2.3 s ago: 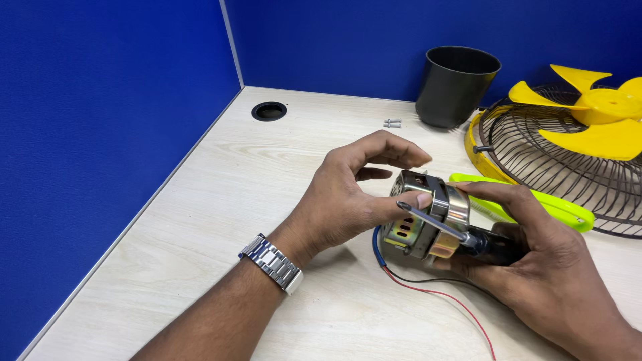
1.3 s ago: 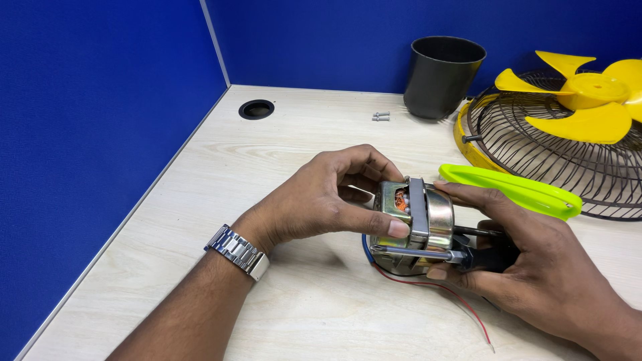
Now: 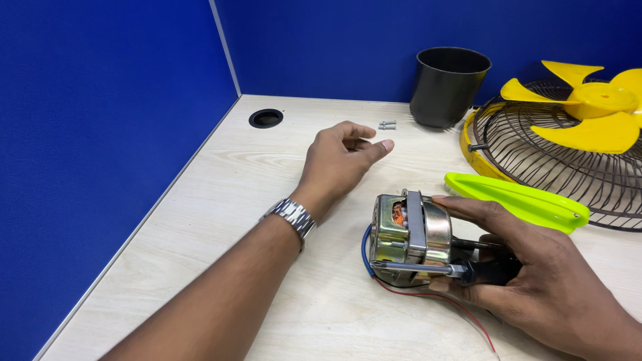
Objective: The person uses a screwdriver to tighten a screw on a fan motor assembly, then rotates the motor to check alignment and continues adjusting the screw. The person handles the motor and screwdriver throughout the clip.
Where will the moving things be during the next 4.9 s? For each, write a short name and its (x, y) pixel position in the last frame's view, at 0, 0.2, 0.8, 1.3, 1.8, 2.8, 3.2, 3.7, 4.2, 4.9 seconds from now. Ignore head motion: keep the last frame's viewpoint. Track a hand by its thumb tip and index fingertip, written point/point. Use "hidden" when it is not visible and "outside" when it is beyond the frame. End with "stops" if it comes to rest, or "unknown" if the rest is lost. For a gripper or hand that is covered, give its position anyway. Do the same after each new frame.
black-handled screwdriver: (449, 270) (448, 272) (442, 274) (440, 275) (440, 281) (456, 251) (534, 174) (545, 163) (515, 180) (516, 186)
small silver bolt: (387, 127) (387, 127) (387, 127) (389, 127) (381, 117) (364, 94) (351, 128) (434, 174) (445, 197) (444, 198)
left hand: (390, 146)/(373, 138) (394, 140)/(371, 105) (389, 133)/(383, 126) (389, 134)/(384, 130) (388, 132)/(382, 128) (365, 101)/(361, 99) (345, 132)/(347, 133) (418, 185)/(414, 167) (437, 204)/(437, 187) (439, 213)/(436, 202)
right hand: (441, 291)/(440, 201) (441, 295)/(441, 202) (437, 293)/(438, 203) (436, 298)/(437, 202) (438, 302)/(433, 204) (450, 276)/(449, 179) (498, 197)/(484, 189) (490, 176)/(466, 167) (464, 213)/(454, 201) (465, 217)/(461, 207)

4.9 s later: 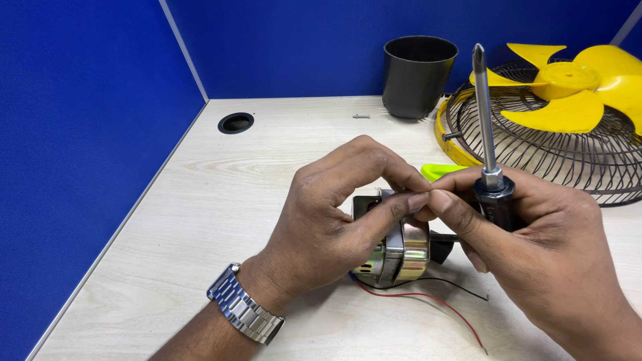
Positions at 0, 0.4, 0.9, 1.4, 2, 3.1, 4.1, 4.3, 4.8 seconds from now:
left hand: (418, 207)/(415, 196) (426, 202)/(414, 170) (427, 213)/(416, 190) (418, 202)/(409, 197) (419, 209)/(409, 167) (421, 202)/(410, 192) (423, 196)/(411, 182) (422, 204)/(410, 182) (419, 210)/(415, 196)

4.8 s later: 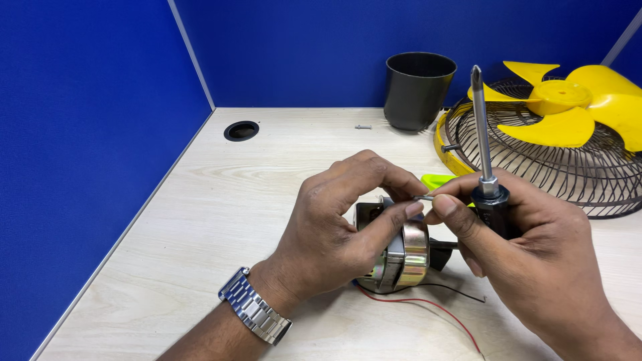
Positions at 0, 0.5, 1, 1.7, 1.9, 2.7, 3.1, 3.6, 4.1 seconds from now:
left hand: (420, 214)/(416, 201) (413, 216)/(414, 184) (422, 208)/(413, 177) (422, 211)/(409, 174) (418, 206)/(415, 192) (421, 200)/(416, 186) (414, 210)/(414, 192) (419, 203)/(409, 197) (419, 199)/(417, 190)
right hand: (447, 210)/(444, 201) (443, 212)/(440, 198) (446, 213)/(443, 201) (446, 210)/(445, 201) (447, 208)/(447, 201) (441, 215)/(435, 201) (446, 209)/(444, 200) (444, 217)/(446, 200) (448, 214)/(436, 186)

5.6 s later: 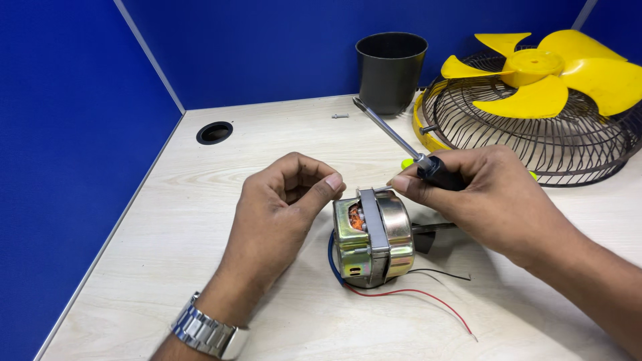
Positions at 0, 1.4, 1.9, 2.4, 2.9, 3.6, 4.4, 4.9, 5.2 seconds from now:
metal fan motor with wires: (374, 237) (369, 256) (370, 257) (369, 257) (370, 257) (371, 261) (369, 265) stops
black-handled screwdriver: (417, 157) (412, 169) (409, 172) (410, 172) (408, 174) (411, 177) stops
small silver bolt: (379, 190) (362, 209) (362, 210) (364, 210) (363, 213) (366, 215) (364, 218) stops
left hand: (334, 184)/(337, 187) (340, 190)/(349, 200) (341, 197)/(364, 205) (344, 192)/(364, 208) (347, 202)/(356, 210) (349, 203)/(360, 216) (349, 201)/(360, 220) (349, 203)/(356, 218) (349, 204)/(362, 226)
right hand: (406, 191)/(409, 193) (387, 210)/(397, 212) (389, 208)/(397, 211) (385, 208)/(393, 209) (388, 209)/(397, 213) (394, 212)/(399, 212) (400, 226)/(400, 220) stops

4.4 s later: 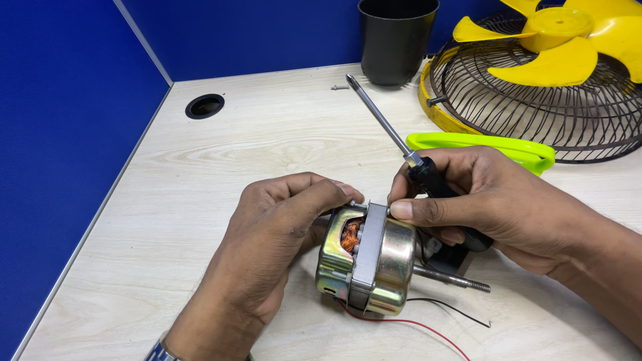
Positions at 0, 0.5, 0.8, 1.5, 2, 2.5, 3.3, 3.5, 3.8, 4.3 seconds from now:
metal fan motor with wires: (367, 259) (368, 258) (370, 260) (370, 267) (366, 265) (368, 264) (366, 266) (365, 269) stops
small silver bolt: (361, 206) (363, 206) (361, 208) (364, 213) (361, 211) (361, 211) (357, 213) (356, 215) stops
left hand: (344, 189)/(356, 209) (344, 191)/(352, 207) (344, 191)/(358, 215) (351, 204)/(351, 216) (348, 201)/(346, 212) (352, 201)/(353, 206) (346, 204)/(344, 210) (342, 209)/(343, 215) (340, 207)/(332, 226) (346, 207)/(338, 225)

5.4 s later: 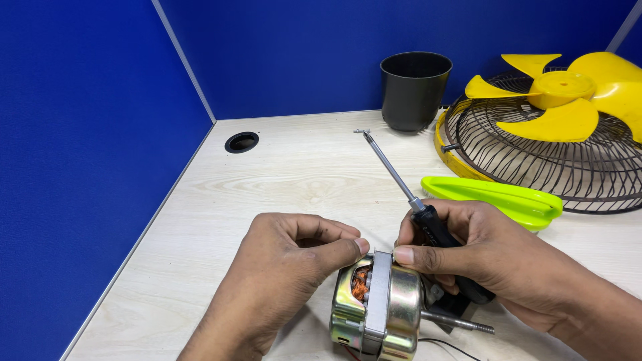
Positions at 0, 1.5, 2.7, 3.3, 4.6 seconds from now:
small silver bolt: (370, 255) (366, 259) (365, 265) (365, 266) (366, 271)
left hand: (362, 248)/(362, 255) (346, 250)/(349, 261) (344, 257)/(347, 261) (349, 260)/(344, 267) (351, 267)/(348, 264)

